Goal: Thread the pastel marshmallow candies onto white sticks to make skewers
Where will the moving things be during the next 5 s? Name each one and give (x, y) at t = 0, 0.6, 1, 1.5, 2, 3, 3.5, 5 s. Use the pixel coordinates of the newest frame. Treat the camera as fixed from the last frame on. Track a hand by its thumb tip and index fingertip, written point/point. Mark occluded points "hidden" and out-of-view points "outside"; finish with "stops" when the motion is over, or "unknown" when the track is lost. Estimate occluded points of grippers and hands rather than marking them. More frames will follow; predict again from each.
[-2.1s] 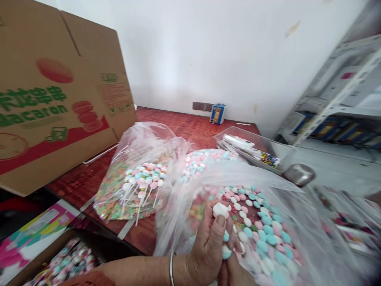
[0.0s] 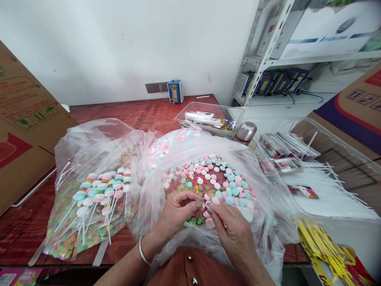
white stick for marshmallow skewer: (207, 204) (241, 211) (236, 208) (238, 209) (236, 194) (218, 197) (220, 200) (211, 207)
blue and white marshmallow: hidden hidden hidden hidden (221, 182) (209, 175) (211, 179) (207, 198)
left hand: (201, 202)/(201, 201) (216, 177)/(222, 180) (212, 164)/(215, 163) (221, 169)/(226, 169) (225, 186)/(222, 181) (214, 177)/(210, 172) (214, 181)/(213, 176) (193, 186)/(198, 188)
right hand: (213, 212)/(206, 207) (240, 212)/(233, 209) (237, 209)/(229, 208) (239, 210)/(231, 210) (226, 190)/(224, 184) (220, 204)/(210, 195) (220, 202)/(209, 195) (214, 210)/(211, 220)

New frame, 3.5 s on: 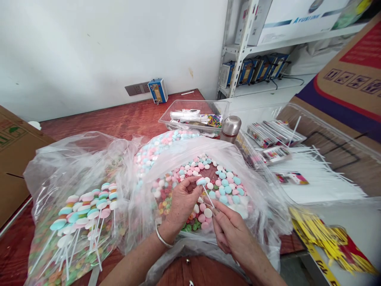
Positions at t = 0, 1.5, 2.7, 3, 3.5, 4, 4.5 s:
white stick for marshmallow skewer: (211, 203) (206, 209) (203, 210) (210, 210) (205, 225) (206, 220) (205, 209)
blue and white marshmallow: (201, 182) (200, 201) (198, 201) (203, 198) (198, 214) (199, 209) (202, 202)
left hand: (203, 184)/(203, 178) (185, 190)/(191, 191) (194, 196)/(196, 196) (182, 191)/(187, 194) (185, 204)/(186, 206) (190, 194)/(188, 196) (200, 192)/(202, 191)
right hand: (211, 206)/(201, 199) (208, 213)/(207, 223) (207, 215)/(203, 223) (210, 210)/(212, 223) (208, 230)/(209, 244) (207, 224)/(207, 239) (211, 217)/(203, 217)

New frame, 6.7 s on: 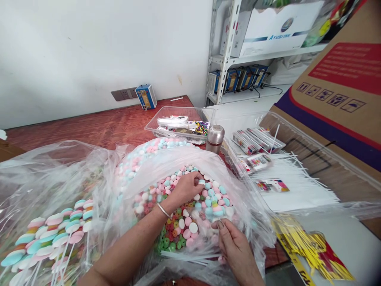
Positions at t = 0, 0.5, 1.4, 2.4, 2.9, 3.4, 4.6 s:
white stick for marshmallow skewer: (218, 218) (211, 202) (207, 215) (193, 216) (200, 211) (202, 219) (180, 225)
clear plastic bag of candies: (190, 210) (190, 210) (190, 210) (190, 210) (190, 210) (180, 220) (187, 214)
blue and white marshmallow: (218, 212) (211, 198) (206, 213) (194, 215) (200, 211) (202, 219) (180, 225)
pastel marshmallow: (202, 182) (199, 198) (195, 192) (187, 205) (195, 200) (196, 209) (172, 216)
left hand: (202, 185)/(204, 182) (205, 205)/(204, 193) (199, 197)/(199, 188) (184, 196)/(195, 194) (179, 190)/(186, 186) (118, 198)/(119, 196) (147, 212)/(157, 203)
right hand: (218, 222)/(211, 229) (209, 209)/(204, 213) (207, 223)/(196, 221) (196, 223)/(195, 234) (199, 220)/(198, 229) (202, 231)/(203, 239) (182, 231)/(186, 244)

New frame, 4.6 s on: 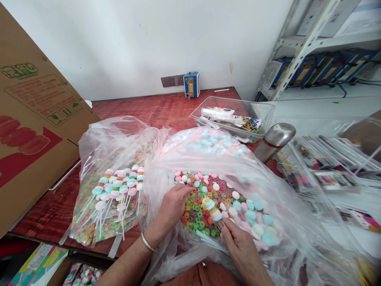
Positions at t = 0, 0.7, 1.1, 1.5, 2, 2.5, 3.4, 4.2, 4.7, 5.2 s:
white stick for marshmallow skewer: (217, 216) (215, 212) (218, 212) (222, 212) (223, 205) (225, 209) (225, 210) (224, 209) (223, 202) (219, 205)
blue and white marshmallow: (217, 216) (215, 213) (218, 212) (221, 212) (222, 204) (224, 208) (224, 210) (223, 209) (222, 202) (218, 206)
pastel marshmallow: (209, 204) (207, 201) (210, 202) (217, 202) (218, 194) (220, 197) (218, 198) (219, 198) (218, 192) (214, 194)
left hand: (187, 192)/(197, 187) (202, 189)/(200, 190) (207, 196)/(206, 196) (213, 190)/(220, 196) (200, 177)/(205, 176) (197, 176)/(205, 175) (214, 182)/(212, 177) (217, 192)/(218, 187) (214, 174)/(221, 178) (213, 181)/(222, 178)
right hand: (219, 222)/(220, 236) (217, 219)/(220, 235) (221, 220)/(220, 234) (224, 221)/(216, 225) (223, 205)/(217, 215) (226, 212)/(221, 222) (224, 215)/(221, 228) (222, 212)/(215, 220) (221, 208)/(216, 217) (220, 225)/(215, 215)

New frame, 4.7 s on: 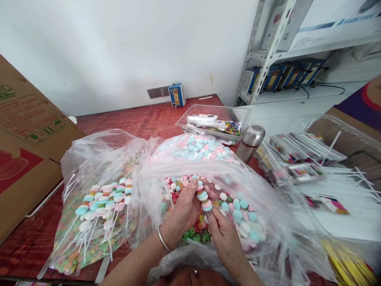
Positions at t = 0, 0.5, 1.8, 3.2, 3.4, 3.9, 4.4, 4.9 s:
white stick for marshmallow skewer: (207, 205) (205, 209) hidden (79, 212) stops
white stick for marshmallow skewer: hidden hidden (202, 247) (210, 227) (232, 238) (215, 210) (239, 182) (251, 213)
clear plastic bag of candies: (214, 208) (214, 208) (214, 208) (214, 208) (214, 208) (214, 208) (219, 206) (223, 202)
left hand: (196, 179)/(205, 182) (197, 185)/(206, 181) (93, 188)/(96, 182) (180, 246)/(188, 246) outside (189, 188)/(194, 190) (213, 182)/(217, 186) (221, 179)/(225, 176)
right hand: (207, 212)/(204, 222) (208, 229)/(203, 219) (217, 251)/(216, 256) (223, 235)/(214, 237) (224, 220)/(212, 221) (220, 214)/(216, 214) (240, 179)/(236, 184) (256, 216)/(248, 220)

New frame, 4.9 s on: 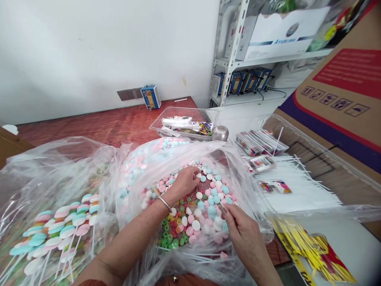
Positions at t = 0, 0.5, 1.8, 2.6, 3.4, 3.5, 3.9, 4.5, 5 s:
white stick for marshmallow skewer: (223, 207) (222, 205) (206, 199) (196, 222) (197, 226) (195, 225) (192, 223) (198, 222) (215, 221)
blue and white marshmallow: hidden hidden (205, 199) (189, 219) (191, 222) (190, 221) (188, 219) (196, 220) (214, 216)
left hand: (196, 179)/(200, 175) (205, 181)/(207, 180) (201, 209)/(207, 194) (177, 207)/(180, 208) (178, 211)/(180, 210) (178, 208)/(180, 208) (183, 214)/(183, 212) (195, 214)/(191, 220) (199, 195)/(201, 196)
right hand: (224, 209)/(219, 214) (228, 209)/(218, 208) (206, 202)/(204, 212) (198, 227)/(196, 232) (199, 229)/(196, 238) (197, 229)/(195, 239) (197, 230)/(187, 226) (196, 226)/(191, 234) (215, 222)/(212, 232)

